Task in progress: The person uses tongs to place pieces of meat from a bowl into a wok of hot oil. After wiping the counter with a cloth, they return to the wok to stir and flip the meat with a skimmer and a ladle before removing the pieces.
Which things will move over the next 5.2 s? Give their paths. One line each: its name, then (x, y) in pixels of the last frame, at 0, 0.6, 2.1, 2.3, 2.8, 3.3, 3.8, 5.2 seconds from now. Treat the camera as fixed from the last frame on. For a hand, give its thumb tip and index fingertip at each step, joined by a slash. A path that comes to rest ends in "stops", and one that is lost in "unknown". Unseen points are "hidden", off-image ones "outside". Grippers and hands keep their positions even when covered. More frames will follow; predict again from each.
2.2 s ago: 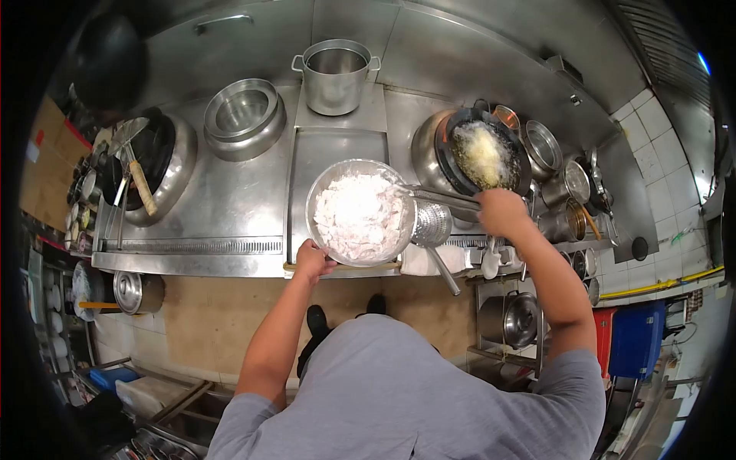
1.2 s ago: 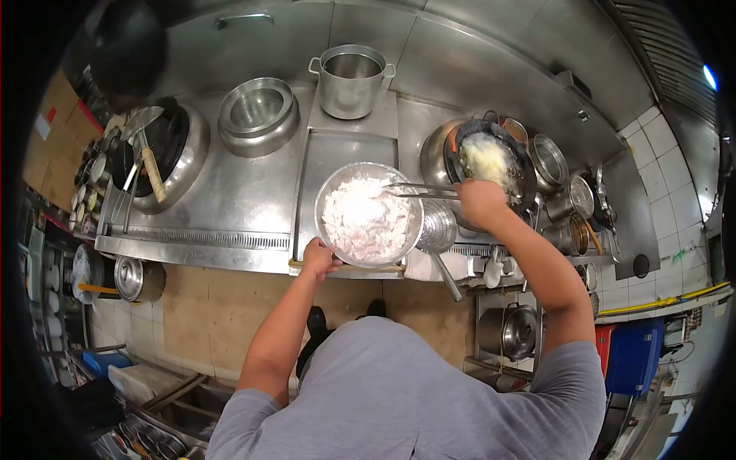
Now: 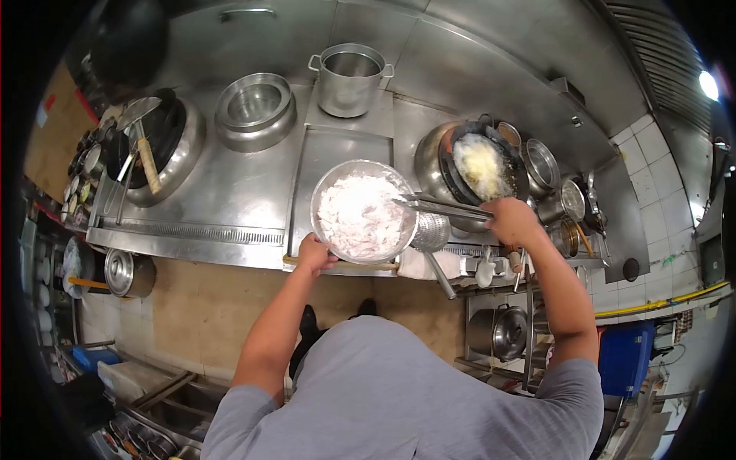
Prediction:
long metal tongs: (444, 207) (510, 191) (530, 190) (526, 198) (533, 197) (408, 213) (519, 197) (502, 168)
right hand: (492, 225)/(488, 213) (535, 211)/(535, 208) (555, 210)/(556, 209) (551, 214)/(551, 214) (552, 223)/(555, 218) (452, 229)/(445, 217) (548, 224)/(549, 215) (533, 192)/(530, 185)

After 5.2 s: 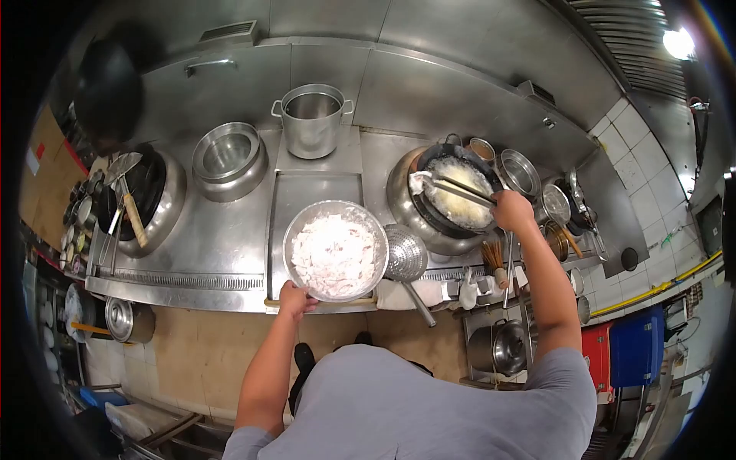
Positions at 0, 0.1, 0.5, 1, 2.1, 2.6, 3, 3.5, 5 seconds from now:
long metal tongs: (462, 190) (468, 181) (446, 178) (395, 235) (424, 213) (405, 226) (487, 172) (380, 240) (432, 214)
right hand: (498, 210)/(494, 202) (499, 197)/(497, 194) (479, 195)/(477, 183) (438, 246)/(436, 242) (460, 232)/(463, 222) (450, 237)/(450, 233) (507, 192)/(508, 191) (422, 247)/(424, 244) (475, 224)/(471, 220)

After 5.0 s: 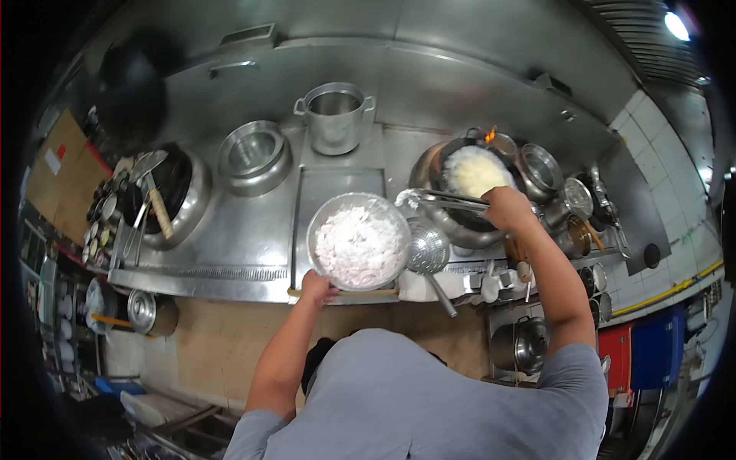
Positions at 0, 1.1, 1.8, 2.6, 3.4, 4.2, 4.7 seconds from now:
long metal tongs: (451, 201) (435, 213) (389, 243) (477, 200) (368, 262) (449, 220) (404, 262)
right hand: (493, 211)/(489, 207) (470, 227)/(474, 219) (426, 266)/(436, 250) (504, 218)/(508, 217) (407, 282)/(408, 272) (482, 247)/(489, 236) (443, 286)/(443, 274)

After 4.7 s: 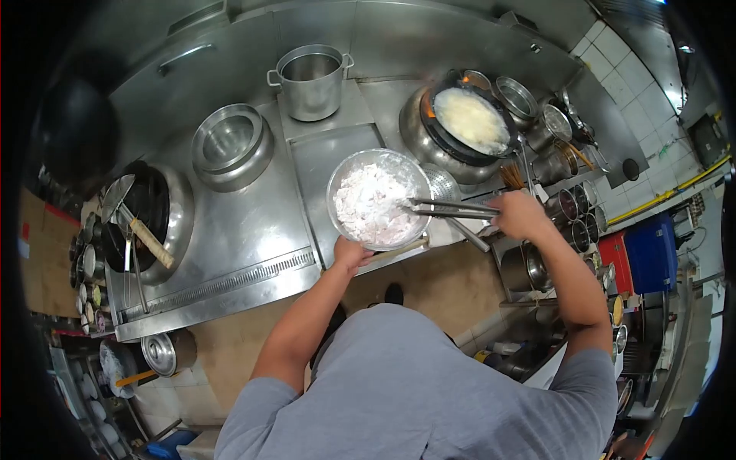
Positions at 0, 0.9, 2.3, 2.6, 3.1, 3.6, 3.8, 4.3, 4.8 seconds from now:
long metal tongs: (452, 209) (468, 201) (440, 208) (442, 205) (518, 135) (438, 183) (410, 199) (504, 143) (487, 122)
right hand: (497, 223)/(492, 212) (502, 227)/(504, 209) (486, 216)/(480, 204) (487, 216)/(484, 209) (544, 150)/(545, 149) (483, 193)/(483, 180) (457, 210)/(454, 205) (539, 163)/(537, 155) (528, 135)/(521, 126)

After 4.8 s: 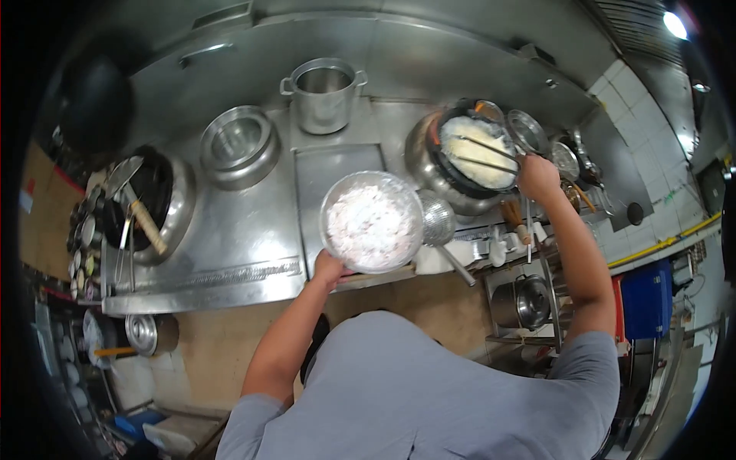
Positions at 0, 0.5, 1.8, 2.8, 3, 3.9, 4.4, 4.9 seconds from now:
long metal tongs: (485, 155) (414, 201) (419, 203) (485, 135) (426, 195) (513, 141) (505, 132) (398, 201)
right hand: (526, 173)/(520, 163) (465, 209)/(456, 199) (467, 203)/(458, 196) (519, 154)/(516, 149) (477, 202)/(467, 189) (541, 155)/(541, 154) (533, 155)/(538, 151) (442, 212)/(438, 206)

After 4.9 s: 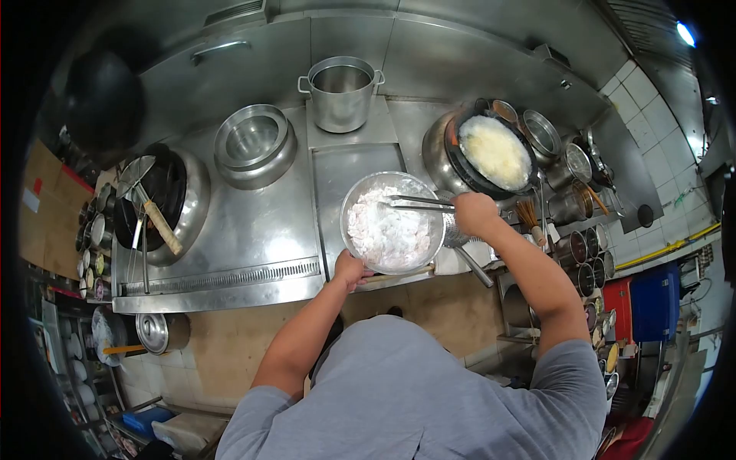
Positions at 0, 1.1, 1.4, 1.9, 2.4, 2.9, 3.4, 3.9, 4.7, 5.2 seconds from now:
long metal tongs: (421, 204) (443, 189) (432, 191) (521, 148) (511, 156) (429, 214) (456, 232) (412, 238) stops
left hand: (367, 258)/(362, 251) (365, 260)/(359, 260) (365, 259)/(359, 260) (366, 261)/(360, 260) (364, 262)/(360, 259) (366, 260)/(361, 258) (365, 260)/(363, 261) (365, 263)/(363, 264) (238, 331)/(242, 329) (210, 214)/(216, 216)
right hand: (465, 215)/(460, 209) (485, 199)/(482, 191) (476, 199)/(471, 195) (553, 164)/(552, 161) (544, 179)/(546, 171) (473, 225)/(471, 220) (497, 261)/(500, 244) (441, 282)/(451, 262) (265, 339)/(257, 311) (238, 182)/(240, 175)

